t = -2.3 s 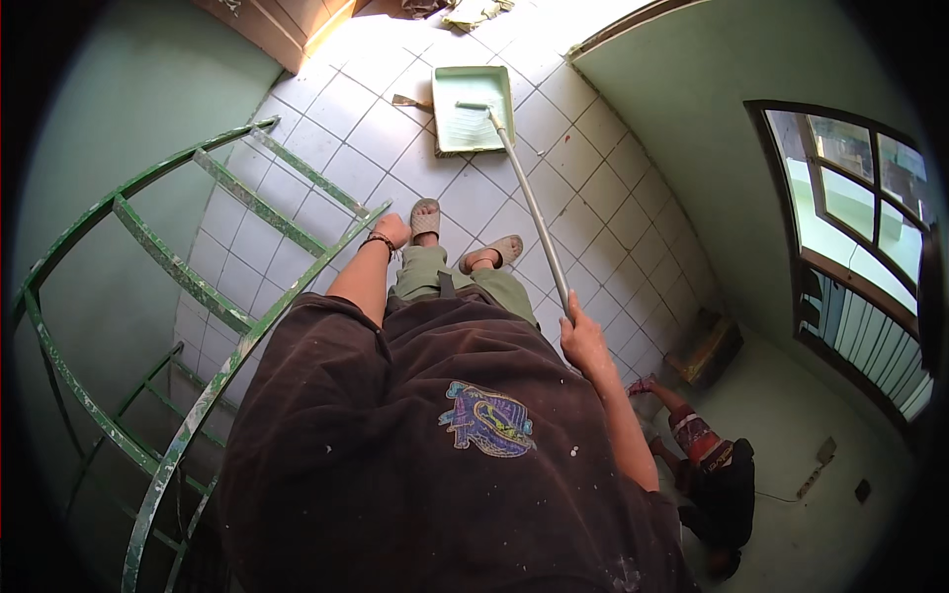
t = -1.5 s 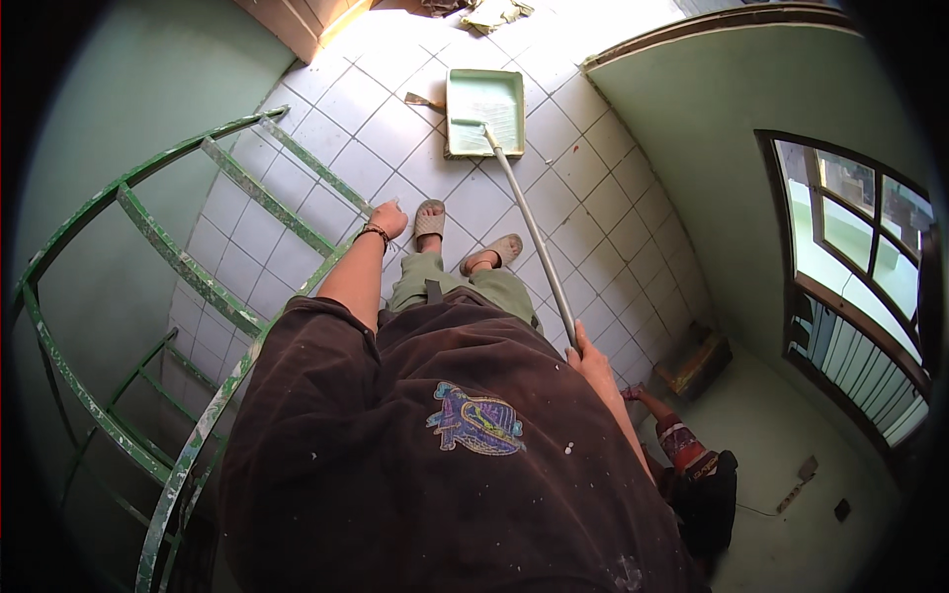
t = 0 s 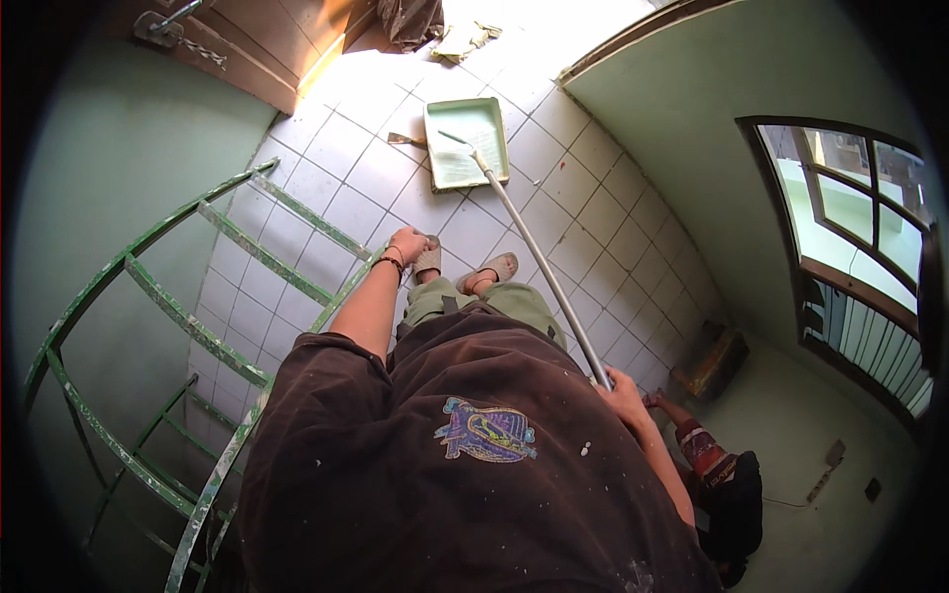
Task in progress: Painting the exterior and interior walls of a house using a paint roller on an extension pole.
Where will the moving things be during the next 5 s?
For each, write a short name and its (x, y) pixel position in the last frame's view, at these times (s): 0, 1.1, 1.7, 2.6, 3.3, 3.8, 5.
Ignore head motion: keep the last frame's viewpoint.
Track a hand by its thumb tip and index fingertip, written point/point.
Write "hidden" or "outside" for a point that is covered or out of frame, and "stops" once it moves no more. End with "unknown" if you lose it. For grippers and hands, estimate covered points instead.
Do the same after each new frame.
paint roller on extension pole: (531, 248) outside hidden hidden (782, 20) (800, 51) outside
left hand: (423, 241)/(419, 239) outside unknown
right hand: (590, 384)/(600, 368) (605, 84)/(611, 84) outside outside (684, 22)/(683, 27) (698, 7)/(692, 9) outside

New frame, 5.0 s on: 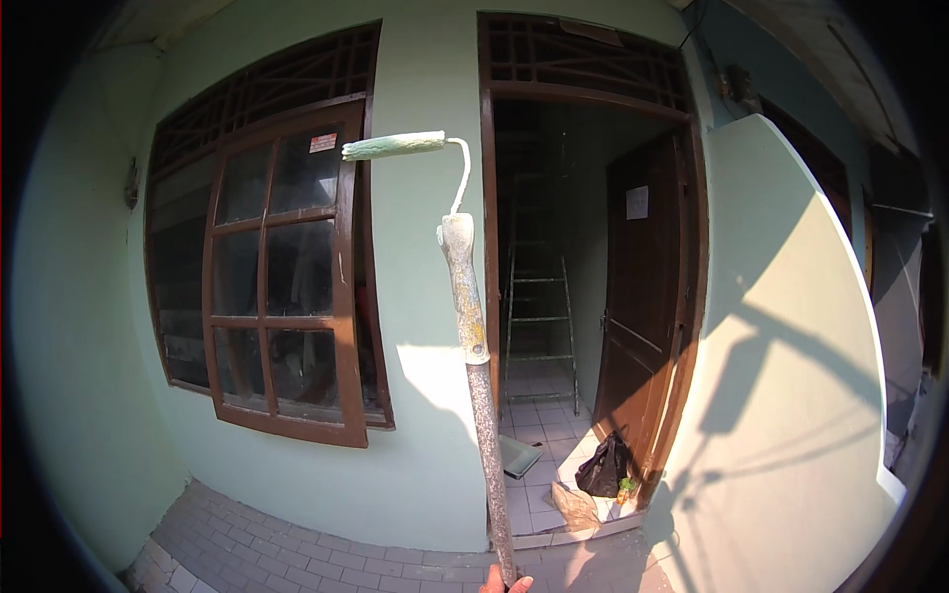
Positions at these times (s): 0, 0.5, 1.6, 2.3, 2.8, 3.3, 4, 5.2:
paint roller on extension pole: (480, 385) (494, 329) (497, 304) (484, 292) (507, 302) (507, 304) (513, 231) (502, 147)
left hand: (525, 578)/(511, 560) (504, 443)/(487, 427) (505, 381)/(487, 362) (492, 359)/(471, 337) (515, 393)/(495, 374) (513, 395)/(494, 376) (524, 246)/(506, 231) (518, 169)/(504, 147)
right hand: outside (478, 569)/(488, 555) (495, 501)/(502, 496) (485, 492)/(496, 485) (502, 518)/(503, 523) (500, 524)/(506, 522) (520, 378)/(527, 390) (515, 226)/(520, 251)

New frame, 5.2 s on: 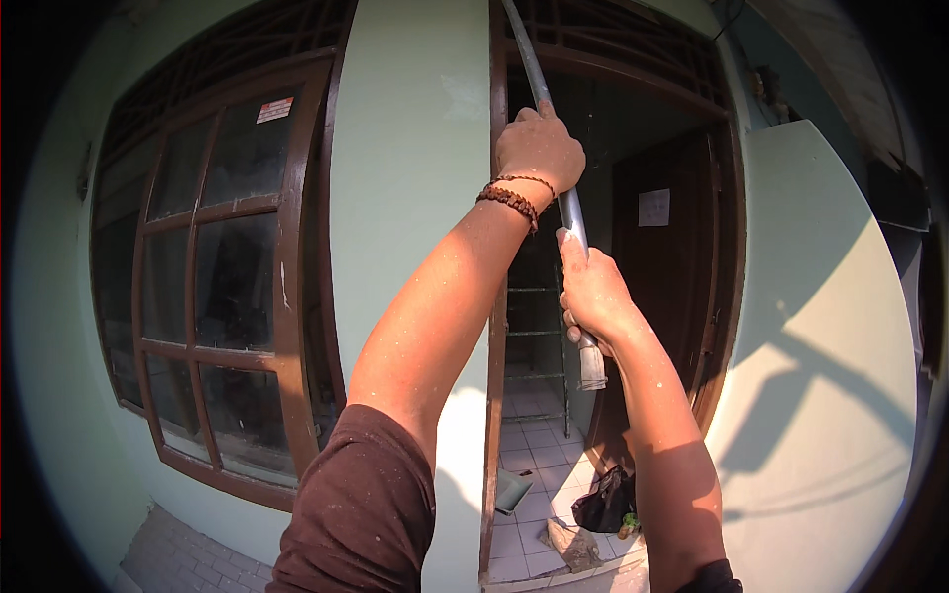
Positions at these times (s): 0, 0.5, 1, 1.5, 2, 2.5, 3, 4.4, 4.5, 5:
paint roller on extension pole: (543, 101) (553, 280) (534, 312) (502, 332) (478, 257) (466, 97) (454, 95) (488, 57) (488, 51) (495, 220)
left hand: (560, 141)/(536, 108) (578, 389)/(558, 329) (586, 511)/(575, 498) (540, 533)/(529, 519) (505, 370)/(495, 362) (504, 150)/(498, 151) (484, 146)/(480, 139) (532, 105)/(529, 101) (530, 98)/(527, 93) (525, 309)/(511, 303)
right hand: (564, 234)/(569, 276) (560, 489)/(571, 495) (573, 581)/(564, 575) outside (494, 491)/(482, 506) (482, 245)/(468, 288) (466, 239)/(453, 280) (521, 182)/(519, 238) (519, 173)/(518, 227) (515, 429)/(504, 462)

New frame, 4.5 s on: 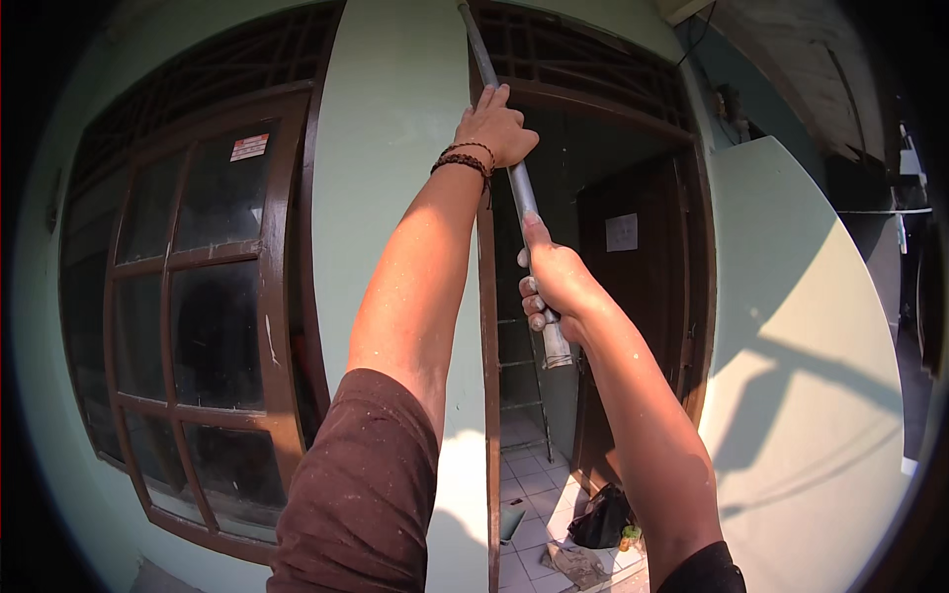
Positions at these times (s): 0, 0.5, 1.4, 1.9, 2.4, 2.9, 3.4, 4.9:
paint roller on extension pole: (494, 96) (505, 269) (458, 399) (427, 242) (412, 100) (410, 287) (423, 374) (363, 205)
left hand: (529, 143)/(522, 136) (538, 352)/(525, 347) (517, 568)/(503, 555) (466, 324)/(453, 305) (446, 142)/(438, 128) (443, 387)/(430, 366) (471, 573)/(458, 557) (389, 276)/(385, 270)
right hand: (534, 223)/(532, 276) (540, 465)/(530, 497) outside (470, 455)/(468, 495) (426, 229)/(429, 280) (440, 496)/(439, 524) outside (377, 373)/(385, 409)

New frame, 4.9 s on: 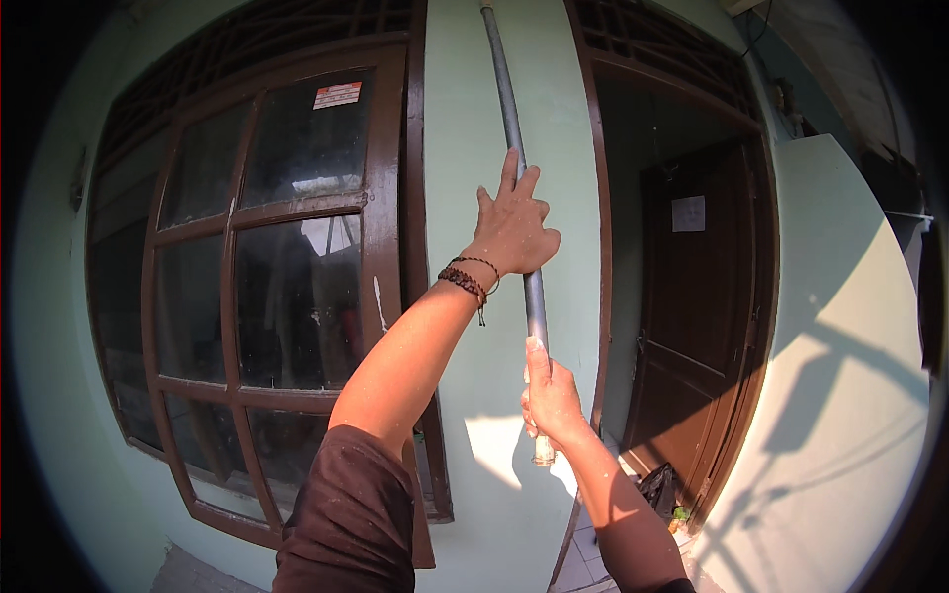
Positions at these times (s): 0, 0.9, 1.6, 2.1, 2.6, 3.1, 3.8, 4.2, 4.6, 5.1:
paint roller on extension pole: (516, 156) (519, 366) (521, 275) (495, 111) (483, 93) (501, 307) (532, 362) (526, 400) (525, 440) (567, 534)
left hand: (540, 236)/(529, 231) (572, 587)/(565, 574) (558, 416)/(547, 404) (532, 189)/(525, 191) (513, 155)/(507, 151) (530, 469)/(522, 453) (568, 532)/(558, 520) (566, 581)/(559, 569) outside outside/(569, 568)
right hand: (531, 343)/(530, 384) outside (546, 523)/(538, 548) (528, 294)/(527, 345) (504, 247)/(505, 301) (513, 558)/(508, 576) outside outside outside outside

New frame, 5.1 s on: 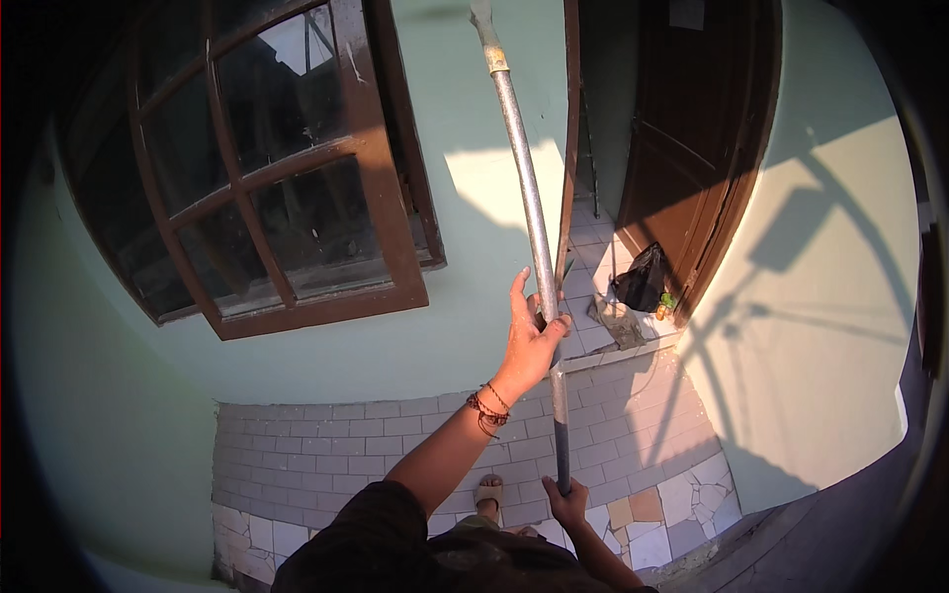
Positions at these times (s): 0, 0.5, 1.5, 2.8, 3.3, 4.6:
paint roller on extension pole: (540, 252) (590, 423) (461, 379) (606, 348) (608, 217) (672, 136)
left hand: (562, 320)/(536, 276) (602, 474)/(595, 468) (427, 580)/(415, 563) (660, 445)/(642, 438) (653, 342)/(645, 335) (718, 301)/(710, 317)
right hand: (546, 480)/(556, 496) (590, 584)/(603, 585) (520, 531)/(535, 526) unknown

